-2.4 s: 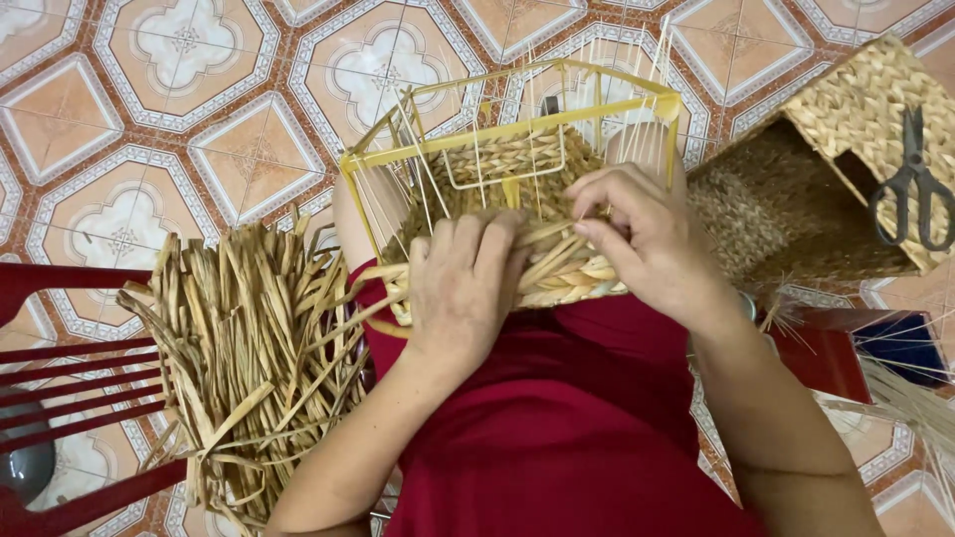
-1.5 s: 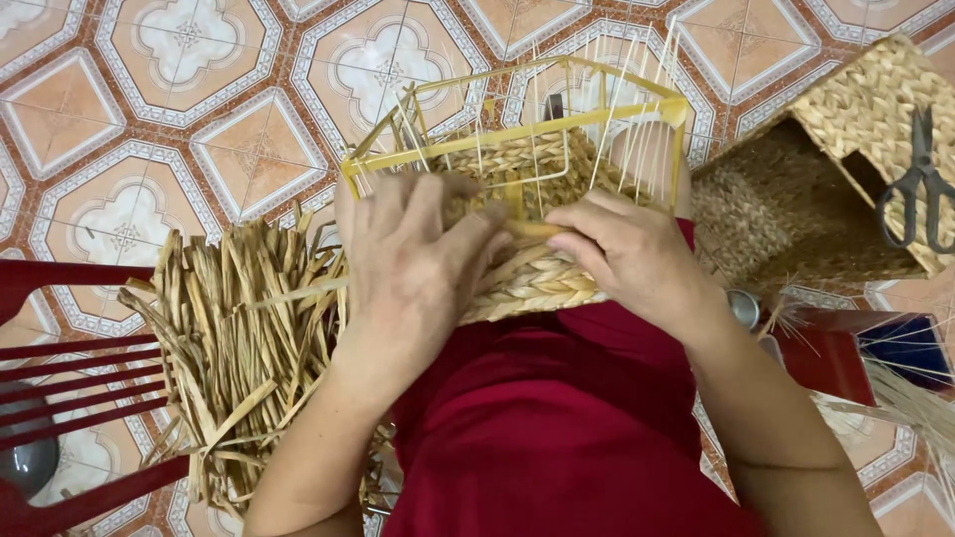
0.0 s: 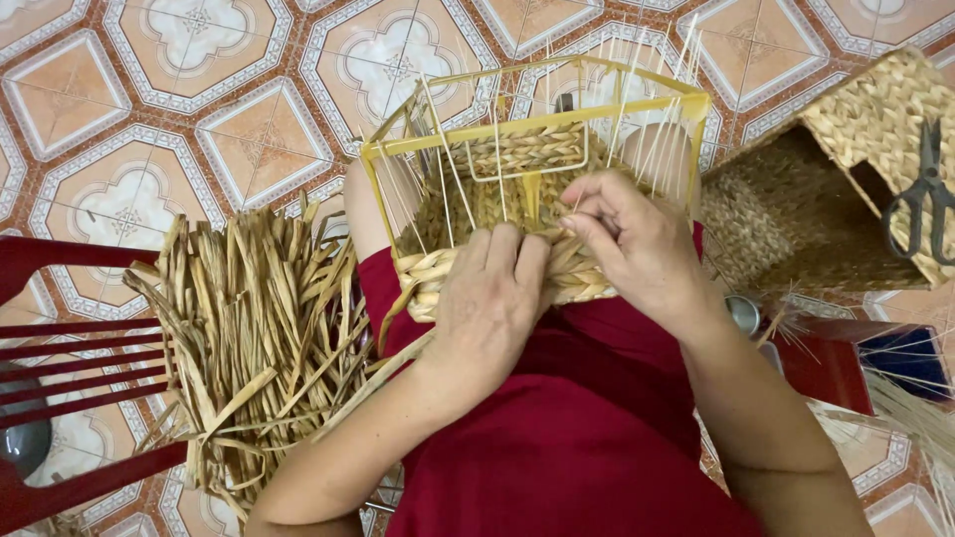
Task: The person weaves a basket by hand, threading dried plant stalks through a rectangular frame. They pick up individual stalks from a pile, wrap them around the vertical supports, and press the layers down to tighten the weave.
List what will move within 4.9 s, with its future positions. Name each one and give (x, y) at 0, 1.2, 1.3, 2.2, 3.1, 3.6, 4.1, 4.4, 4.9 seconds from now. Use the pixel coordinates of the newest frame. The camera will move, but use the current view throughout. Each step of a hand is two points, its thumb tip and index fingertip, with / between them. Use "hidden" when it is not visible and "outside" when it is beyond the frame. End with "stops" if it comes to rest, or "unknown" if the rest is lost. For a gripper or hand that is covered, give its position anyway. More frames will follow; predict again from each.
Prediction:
left hand: (553, 290)/(539, 255) (519, 258)/(519, 231) (499, 255)/(494, 235) (523, 241)/(521, 211) (507, 215)/(501, 209) (518, 244)/(494, 208) (462, 229)/(461, 228) (499, 260)/(485, 236) (475, 275)/(469, 256)
right hand: (571, 217)/(579, 202) (584, 218)/(585, 205) (536, 255)/(537, 224) (551, 237)/(554, 200) (538, 265)/(545, 213) (539, 258)/(546, 206) (676, 238)/(667, 223) (666, 233)/(658, 222) (666, 228)/(657, 219)

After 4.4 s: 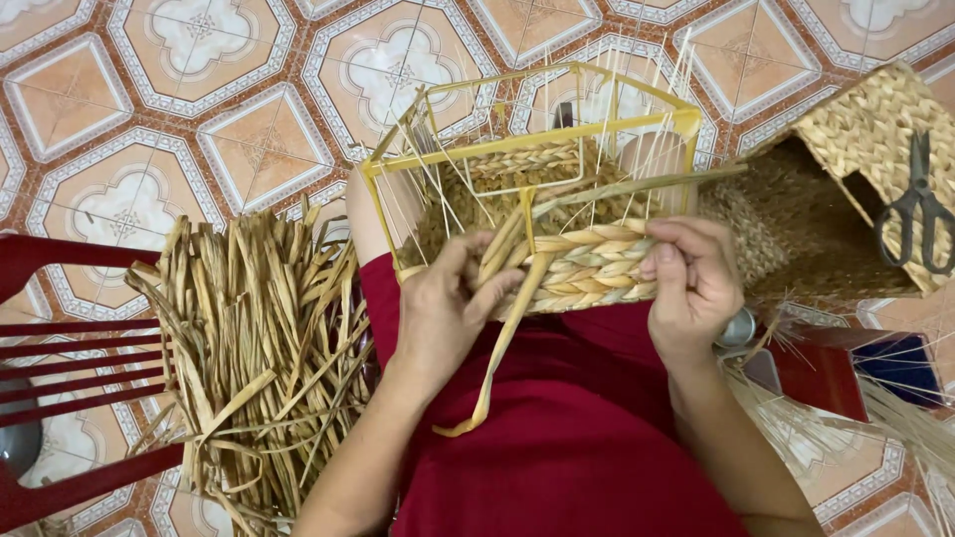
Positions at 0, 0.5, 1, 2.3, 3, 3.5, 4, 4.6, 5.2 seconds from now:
left hand: (499, 265)/(486, 241) (475, 279)/(470, 260) (421, 268)/(442, 263) (437, 250)/(427, 226) (507, 241)/(505, 236) (433, 265)/(427, 250) (458, 285)/(441, 271) (469, 233)/(468, 221) (474, 297)/(463, 260)
right hand: (664, 241)/(657, 230) (665, 236)/(655, 227) (667, 237)/(659, 227) (509, 254)/(509, 230) (540, 228)/(535, 214) (517, 235)/(514, 224) (503, 269)/(491, 232) (505, 239)/(510, 217) (489, 237)/(483, 231)

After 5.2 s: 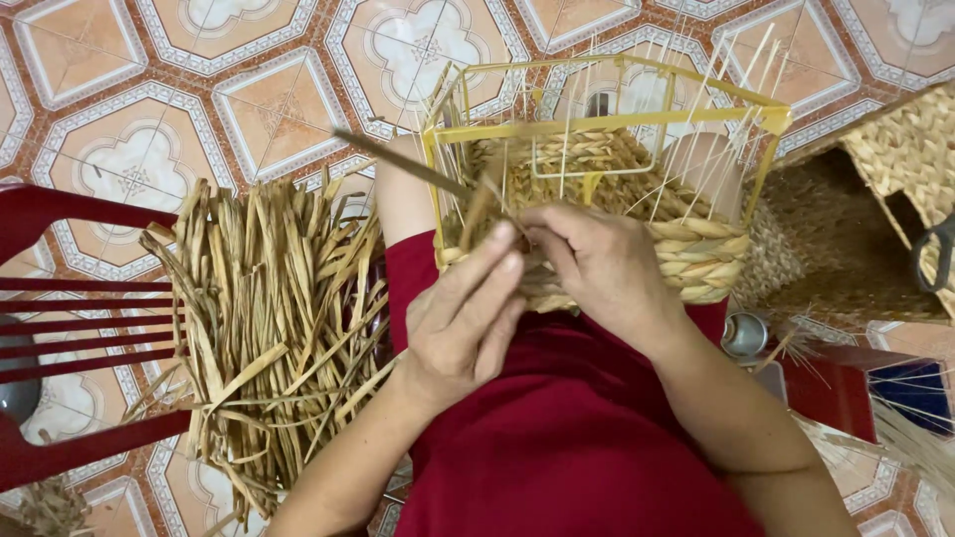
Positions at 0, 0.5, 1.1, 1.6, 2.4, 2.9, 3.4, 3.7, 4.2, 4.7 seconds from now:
left hand: (522, 288)/(522, 250) (492, 285)/(471, 228) (495, 272)/(472, 240) (510, 231)/(505, 229) (495, 290)/(438, 251) (439, 291)/(430, 276) (480, 277)/(447, 265) (472, 226)/(468, 227) (443, 256)/(417, 217) (447, 289)/(444, 218)
right hand: (535, 228)/(529, 222) (536, 226)/(542, 213) (511, 242)/(512, 225) (536, 225)/(536, 211) (511, 226)/(510, 212) (488, 277)/(470, 242) (489, 239)/(499, 223) (501, 227)/(503, 213) (475, 241)/(471, 229) (488, 223)/(493, 215)

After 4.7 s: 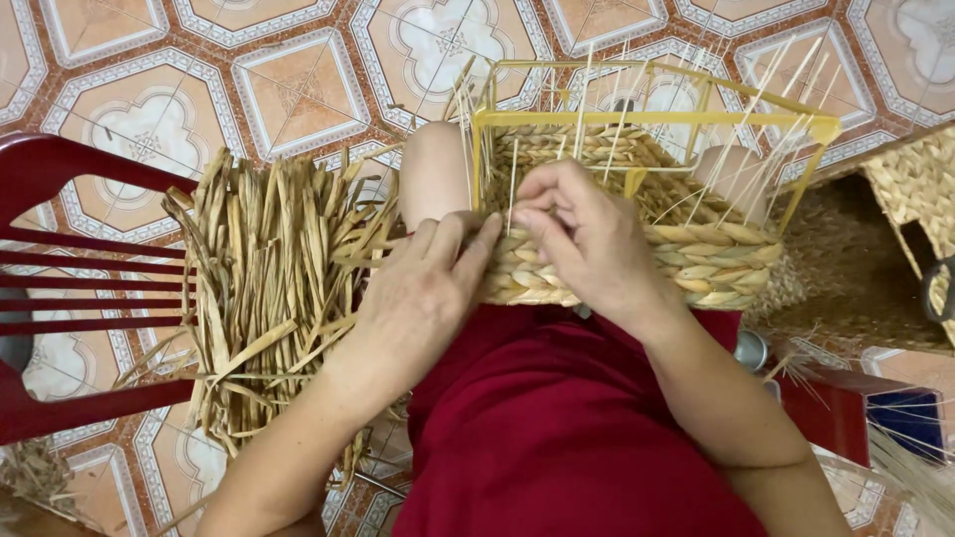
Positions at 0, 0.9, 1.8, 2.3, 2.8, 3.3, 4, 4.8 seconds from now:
partly woven basket on yellow frame: (639, 185) (635, 185) (629, 187) (630, 190) (636, 189) (663, 190) (601, 177) (586, 190)
left hand: (476, 282)/(480, 211) (460, 235)/(456, 207) (385, 223)/(384, 224) (491, 312)/(464, 217) (461, 219)/(457, 211) (455, 201)/(461, 191) (389, 149)/(402, 136) (422, 176)/(419, 159)
right hand: (521, 220)/(526, 212) (490, 220)/(496, 188) (501, 224)/(497, 203) (500, 224)/(488, 178) (493, 230)/(485, 177) (509, 218)/(527, 178) (826, 212)/(834, 185) (741, 252)/(747, 227)

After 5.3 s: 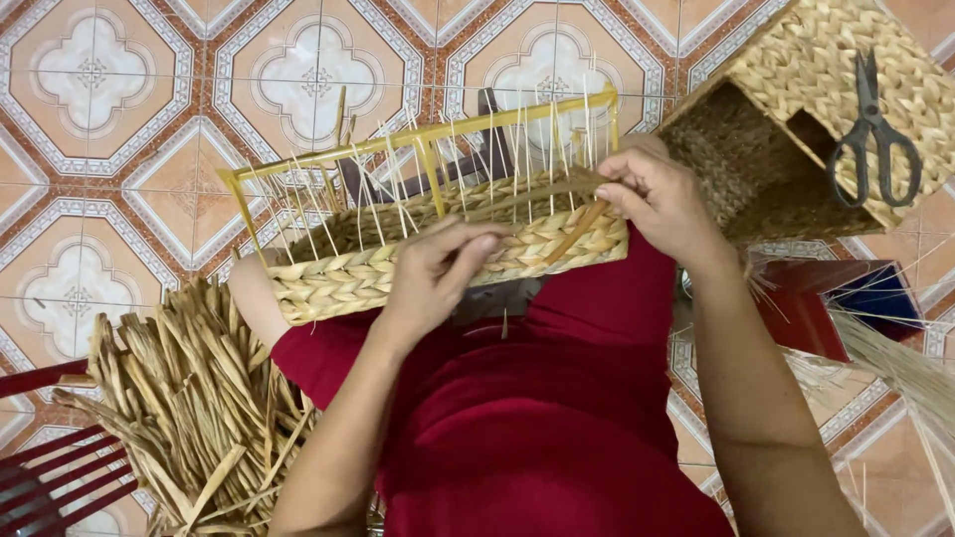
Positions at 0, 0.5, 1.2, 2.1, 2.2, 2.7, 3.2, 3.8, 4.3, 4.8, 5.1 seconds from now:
partly woven basket on yellow frame: (436, 203) (442, 206) (442, 203) (441, 205) (443, 201) (447, 199) (456, 208) (467, 201) (473, 197) (449, 207) (446, 207)
long pale dried stalk: hidden hidden hidden hidden hidden hidden hidden (237, 412) (193, 365) (303, 327) (404, 292)
left hand: (488, 238)/(500, 227) (606, 189)/(606, 181) (591, 220)/(570, 198) (585, 189)/(585, 183) (595, 193)/(593, 192) (542, 210)/(529, 210) (188, 316)/(185, 308) (247, 356)/(222, 364) (103, 360)/(94, 358) unknown
right hand: (603, 188)/(603, 175) (622, 181)/(618, 168) (607, 179)/(607, 173) (604, 182)/(600, 171) (603, 180)/(597, 174) (586, 186)/(588, 181) (666, 181)/(662, 172) (636, 182)/(632, 177) (643, 182)/(640, 175) (622, 188)/(614, 173) (594, 186)/(594, 177)

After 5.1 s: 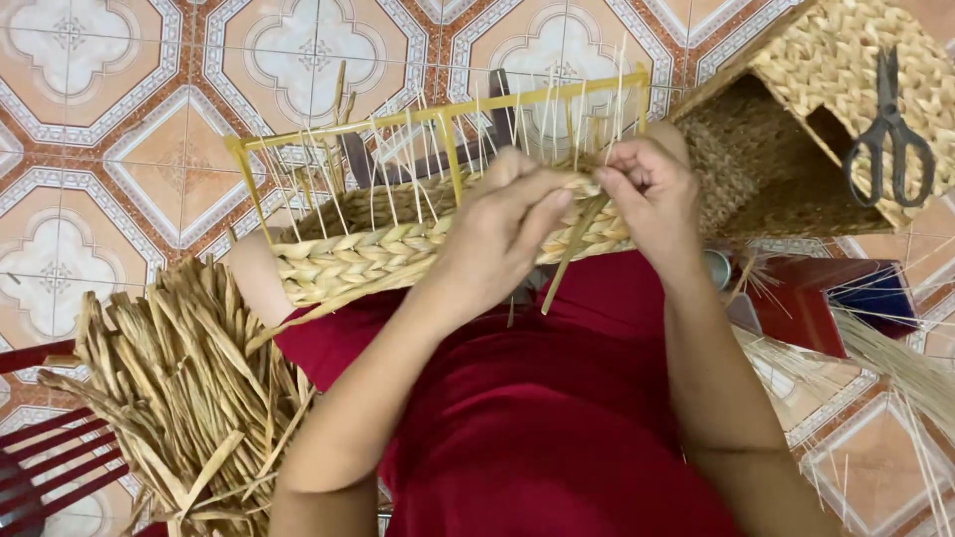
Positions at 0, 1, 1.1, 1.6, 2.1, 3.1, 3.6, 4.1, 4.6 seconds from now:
partly woven basket on yellow frame: (451, 188) (453, 181) (452, 183) (455, 184) (459, 187) (457, 185) (464, 190) (473, 188) (465, 192)
long pale dried stalk: (410, 276) (439, 257) (439, 257) (450, 265) (337, 374) (424, 274) (482, 305) (474, 318) (474, 315)
tan dried stalk: hidden hidden hidden hidden hidden hidden hidden (217, 394) (191, 357)
left hand: (562, 201)/(575, 178) (591, 202)/(588, 172) (610, 236)/(587, 167) (535, 152)/(553, 165) (578, 170)/(583, 159) (534, 213)/(538, 198) (462, 321)/(460, 282) (195, 333)/(195, 333) (143, 304)/(131, 305)
right hand: (605, 171)/(607, 161) (610, 161)/(611, 162) (604, 157)/(606, 157) (577, 189)/(577, 179) (600, 179)/(597, 164) (602, 165)/(594, 160) (619, 172)/(611, 152) (624, 170)/(616, 161) (624, 174)/(615, 161)

